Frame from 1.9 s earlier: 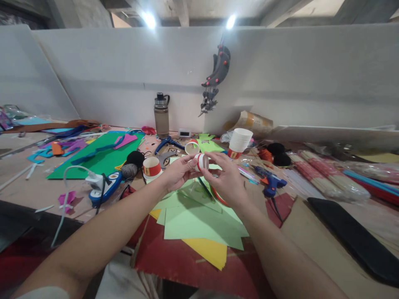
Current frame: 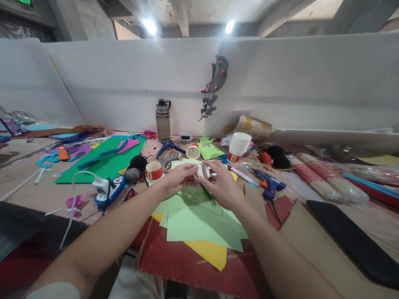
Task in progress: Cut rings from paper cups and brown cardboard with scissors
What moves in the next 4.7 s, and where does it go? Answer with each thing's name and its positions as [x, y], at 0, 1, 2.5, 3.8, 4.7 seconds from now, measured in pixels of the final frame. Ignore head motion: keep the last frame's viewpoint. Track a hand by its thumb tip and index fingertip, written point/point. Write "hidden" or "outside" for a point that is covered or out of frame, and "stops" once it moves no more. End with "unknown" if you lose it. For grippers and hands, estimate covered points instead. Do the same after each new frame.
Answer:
shallow cut paper cup base with red rim: [203, 171] [184, 169] hidden [185, 169] [185, 169]
dark green pen: [206, 193] [206, 193] [206, 193] [204, 188] [223, 168]
left hand: [199, 167]/[203, 170] [193, 178]/[191, 172] [197, 166]/[196, 169] [180, 150]/[181, 151] [178, 149]/[179, 153]
right hand: [198, 176]/[199, 162] [228, 161]/[227, 159] [270, 224]/[261, 223] [205, 184]/[205, 182] [212, 173]/[214, 167]

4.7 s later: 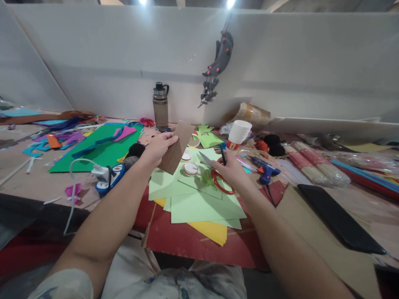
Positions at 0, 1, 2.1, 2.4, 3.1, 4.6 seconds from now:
shallow cut paper cup base with red rim: [185, 156] hidden [206, 159] [202, 180] [205, 188] [205, 187]
brown cardboard strip: [176, 149] [174, 150] [193, 188] stops
dark green pen: [223, 155] hidden [223, 150] [209, 166] [228, 157] [237, 160]
left hand: [179, 137]/[179, 140] [180, 138]/[179, 133] [194, 176]/[195, 177] [191, 169]/[191, 170] [202, 183]/[203, 176] [194, 174]/[196, 155]

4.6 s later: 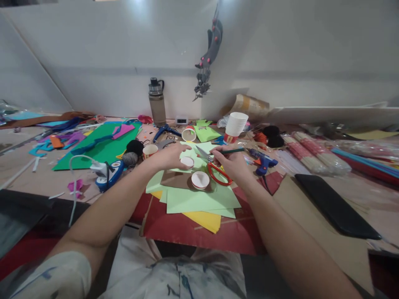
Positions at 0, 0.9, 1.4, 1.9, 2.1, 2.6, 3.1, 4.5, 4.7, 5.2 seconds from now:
shallow cut paper cup base with red rim: [200, 180] [200, 180] [198, 176] [189, 160] [190, 165] stops
flat white paper cup bottom: [186, 162] [186, 148] [181, 147] stops
dark green pen: [229, 152] [228, 151] [226, 152] [223, 153] [219, 156] [217, 157] [214, 158] stops
left hand: [189, 168]/[191, 149] [194, 152]/[190, 142] [204, 190]/[205, 175] [194, 172]/[197, 153] [193, 176]/[197, 158] [197, 174]/[197, 163] stops
right hand: [213, 150]/[211, 154] [213, 151]/[211, 154] [210, 150]/[211, 156] [206, 155]/[208, 158] [203, 157]/[206, 162] [206, 160]/[206, 164] [204, 161]/[205, 165] stops

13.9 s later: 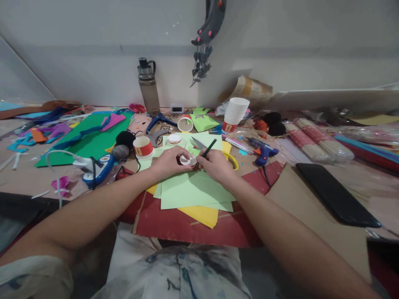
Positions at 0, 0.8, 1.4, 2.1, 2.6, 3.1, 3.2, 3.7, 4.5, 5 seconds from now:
shallow cut paper cup base with red rim: [188, 160] [188, 159] [187, 158] [182, 151] [183, 161] stops
dark green pen: [209, 149] [212, 148] [214, 147] [214, 149] [215, 145] [218, 146] [217, 146] [213, 153] [196, 153] [235, 146]
left hand: [193, 168]/[189, 159] [192, 168]/[190, 156] [193, 165]/[190, 154] [186, 157]/[186, 143] [188, 168]/[190, 154] [187, 164]/[190, 151] [187, 166]/[191, 153] [187, 146]/[186, 149] [184, 132]/[186, 139] [157, 119]/[158, 128]
right hand: [199, 157]/[199, 163] [202, 152]/[203, 157] [202, 149]/[203, 154] [201, 152]/[200, 153] [202, 146]/[203, 153] [202, 149]/[204, 149] [202, 150]/[203, 149] [204, 148]/[199, 142] [193, 150]/[183, 135] [233, 147]/[225, 139]

